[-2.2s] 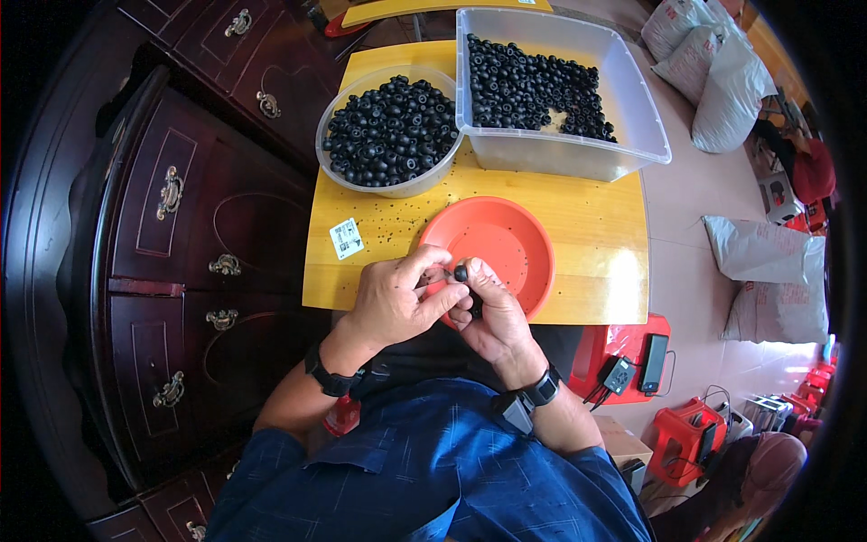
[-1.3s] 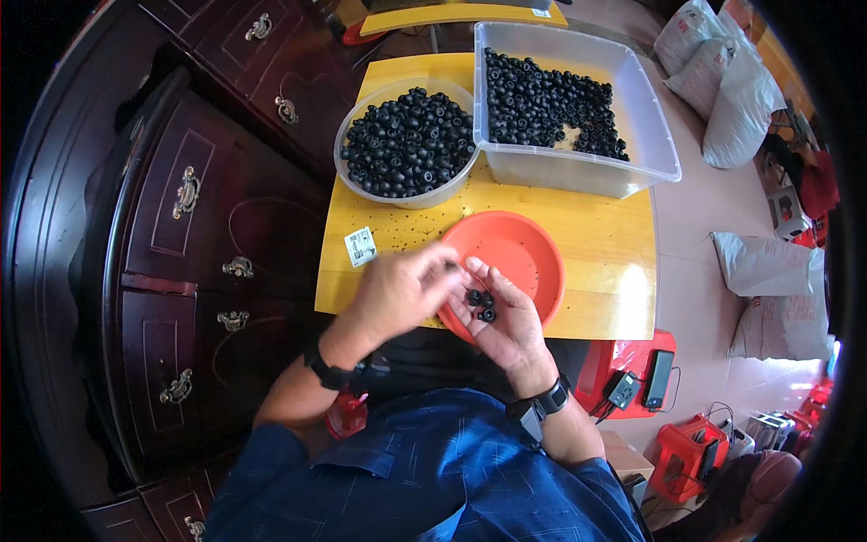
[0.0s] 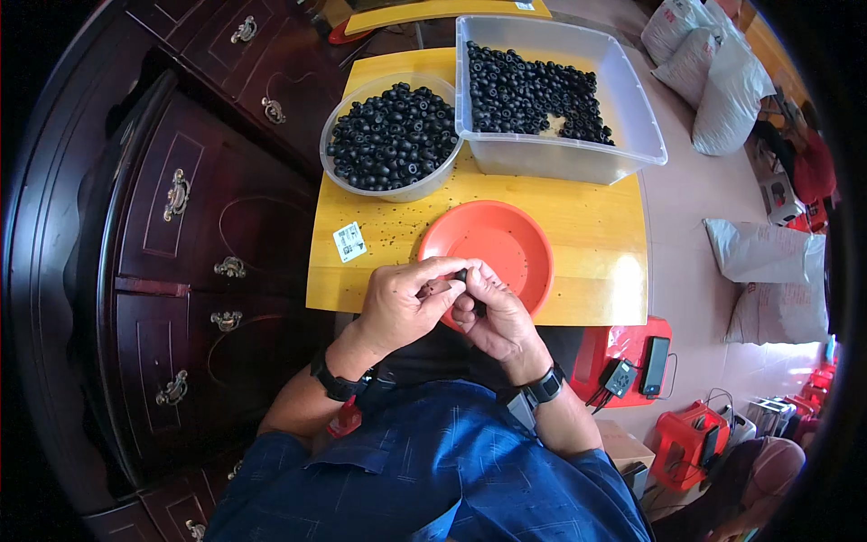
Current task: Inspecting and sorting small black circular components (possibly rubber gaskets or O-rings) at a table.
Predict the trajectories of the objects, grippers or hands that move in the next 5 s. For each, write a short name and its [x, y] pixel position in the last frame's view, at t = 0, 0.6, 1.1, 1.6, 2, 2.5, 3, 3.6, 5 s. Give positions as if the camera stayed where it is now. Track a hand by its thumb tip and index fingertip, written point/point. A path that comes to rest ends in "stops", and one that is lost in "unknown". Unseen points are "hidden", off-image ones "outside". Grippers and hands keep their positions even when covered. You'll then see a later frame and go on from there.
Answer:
small knife with pale handle: hidden [437, 278] [434, 285] [433, 290] [428, 287] [419, 284] hidden hidden [437, 278]
small black ring: [461, 275] [462, 278] [454, 286] [453, 288] [455, 284] [455, 283] [358, 173] hidden hidden
small black ring: hidden hidden hidden hidden hidden hidden [467, 293] [463, 292] [457, 278]
left hand: [461, 285]/[468, 263] [464, 288]/[442, 274] [470, 308]/[438, 284] [470, 307]/[436, 290] [461, 294]/[455, 271] [453, 288]/[457, 276] [367, 185]/[355, 168] [464, 299]/[466, 279] [472, 293]/[439, 275]
right hand: [476, 266]/[464, 271] [477, 271]/[465, 270] [472, 281]/[461, 280] [469, 277]/[460, 281] [470, 277]/[465, 281] [470, 275]/[468, 282] [488, 257]/[465, 255] [480, 256]/[451, 250] [474, 265]/[468, 271]

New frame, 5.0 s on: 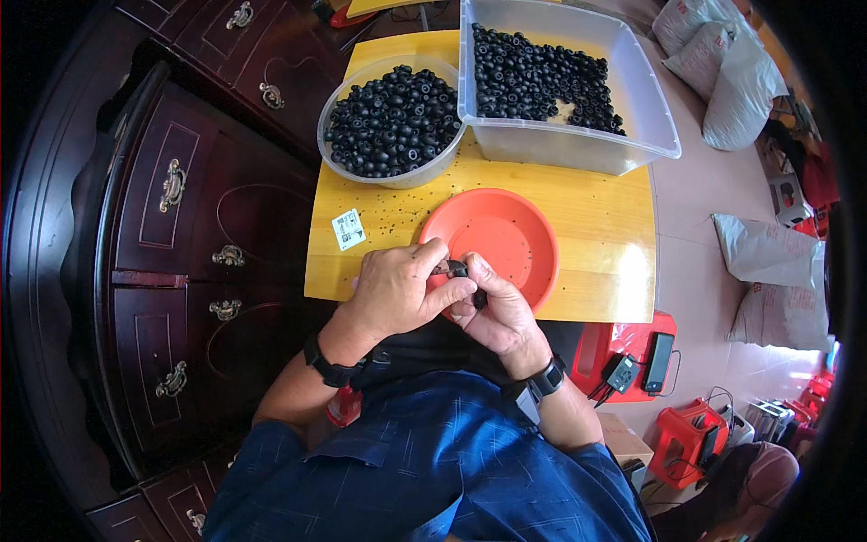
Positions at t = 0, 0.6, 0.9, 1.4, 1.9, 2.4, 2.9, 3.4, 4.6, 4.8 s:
small knife with pale handle: [438, 270] [434, 271] [432, 272] hidden hidden hidden [428, 293] [434, 270] [423, 287] [437, 306]
small black ring: [458, 270] [458, 271] [459, 268] [385, 174] hidden hidden hidden hidden hidden hidden
small black ring: [480, 298] [480, 299] [477, 300] [477, 300] [476, 291] [460, 266] stops
left hand: [473, 286]/[440, 266] [473, 285]/[438, 274] [462, 277]/[443, 264] [394, 184]/[380, 173] [457, 288]/[456, 264] [461, 275]/[462, 257] [459, 272]/[461, 256] [467, 296]/[436, 270] [460, 287]/[453, 263] [456, 284]/[454, 260]
right hand: [476, 256]/[470, 262] [477, 257]/[475, 268] [474, 254]/[471, 266] [481, 253]/[465, 259] [484, 246]/[461, 248] [483, 249]/[450, 251] [479, 259]/[460, 259] stops

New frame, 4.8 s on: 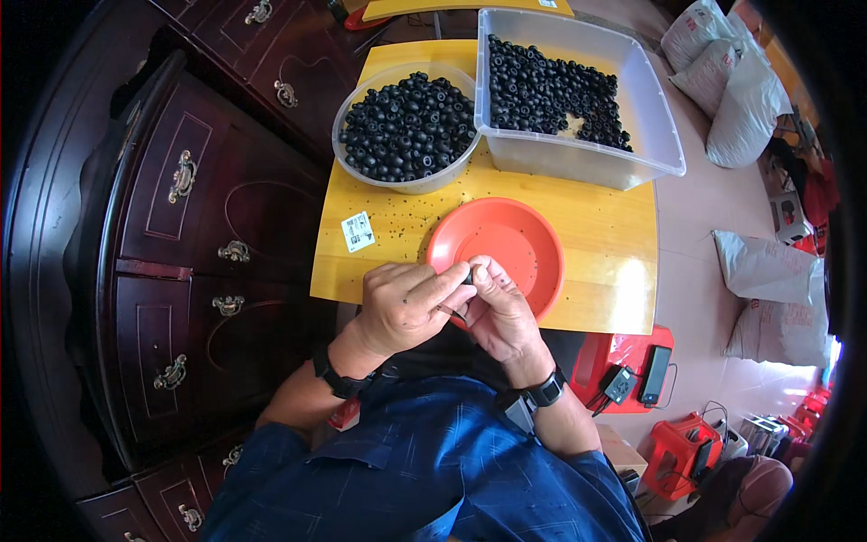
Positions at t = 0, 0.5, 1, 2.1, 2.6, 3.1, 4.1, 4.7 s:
round clear tub of black rings: [408, 129] [408, 129] [408, 129] [401, 134] [384, 142] [384, 139] [413, 125] [413, 125]
small knife with pale handle: [444, 310] [443, 304] hidden [318, 207] [314, 255] [302, 225] [369, 246] [382, 217]
small black ring: [469, 276] [468, 269] [398, 188] hidden hidden hidden hidden hidden
left hand: [463, 289]/[464, 266] [461, 282]/[464, 258] [409, 203]/[398, 185] [330, 151]/[331, 167] [330, 187]/[331, 205] [318, 170]/[316, 187] [411, 216]/[413, 224] [404, 222]/[403, 197]
right hand: [484, 266]/[471, 270] [483, 258]/[473, 268] [465, 251]/[451, 250] [447, 215]/[437, 190] [449, 207]/[448, 181] [428, 202]/[419, 183] [515, 253]/[511, 242] [552, 259]/[561, 247]

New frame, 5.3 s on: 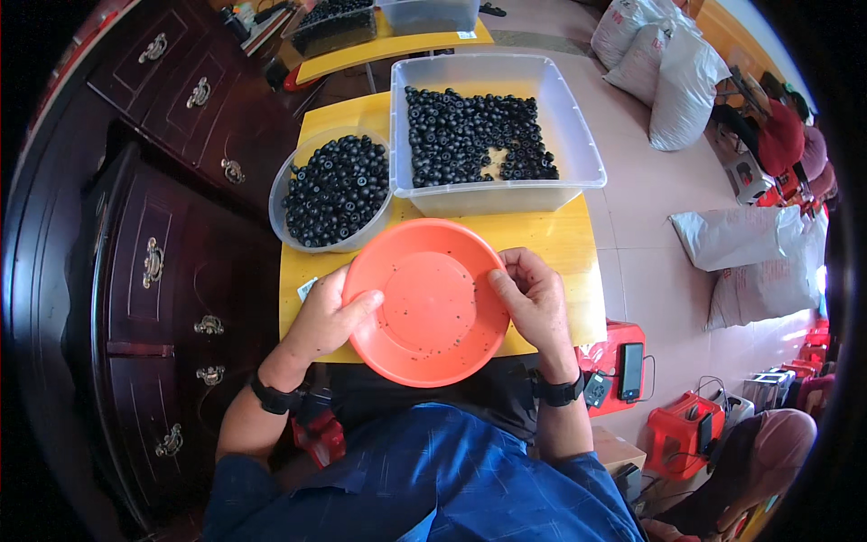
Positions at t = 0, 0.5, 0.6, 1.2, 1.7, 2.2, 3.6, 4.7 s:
orange plastic bowl: [427, 302] [427, 86] [455, 85] [497, 119] [492, 161] [499, 154] [498, 149] [497, 137]
batch of black rings: hidden hidden hidden hidden [513, 191] [523, 179] [522, 180] [531, 150]
left hand: [375, 292]/[380, 271] [386, 68]/[386, 52] [424, 66]/[421, 51] [474, 97]/[479, 83] [473, 136]/[473, 138] [473, 129]/[478, 132] [475, 122]/[477, 119] [462, 121]/[469, 120]
right hand: [494, 271]/[494, 268] [615, 196]/[625, 183] [603, 185]/[616, 173] [578, 176]/[581, 162] [579, 178]/[581, 162] [580, 182]/[581, 165] [578, 186]/[585, 169] [585, 170]/[596, 145]

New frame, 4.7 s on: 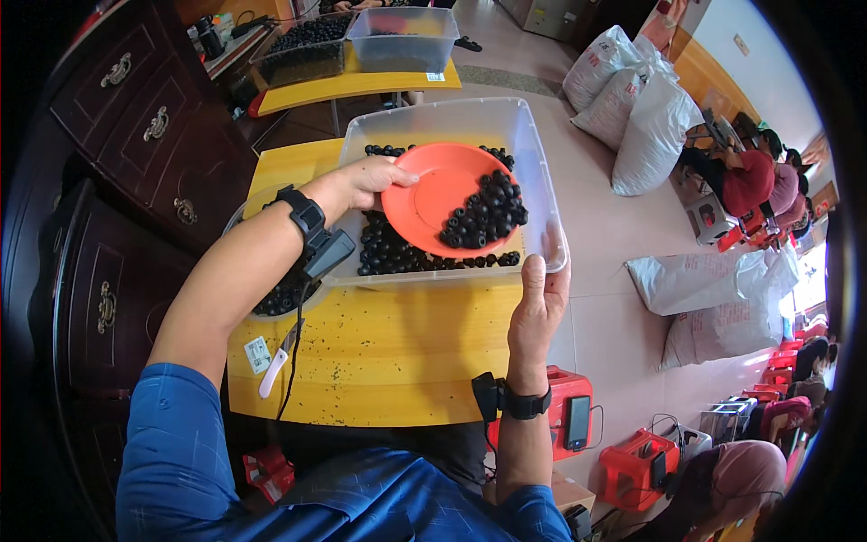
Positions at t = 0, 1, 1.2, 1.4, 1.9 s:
orange plastic bowl: [451, 199] [434, 220] [409, 323] [382, 380] [392, 343]
batch of black rings: [485, 213] [442, 215] [416, 318] [387, 378] [377, 338]
left hand: [416, 180]/[424, 177] [362, 174]/[387, 181] [328, 280]/[360, 278] [326, 358]/[347, 344] [354, 347]/[356, 336]
right hand: [536, 255]/[552, 223] [556, 263]/[560, 243] [573, 300]/[588, 280] [532, 356]/[530, 336] [371, 347]/[388, 306]

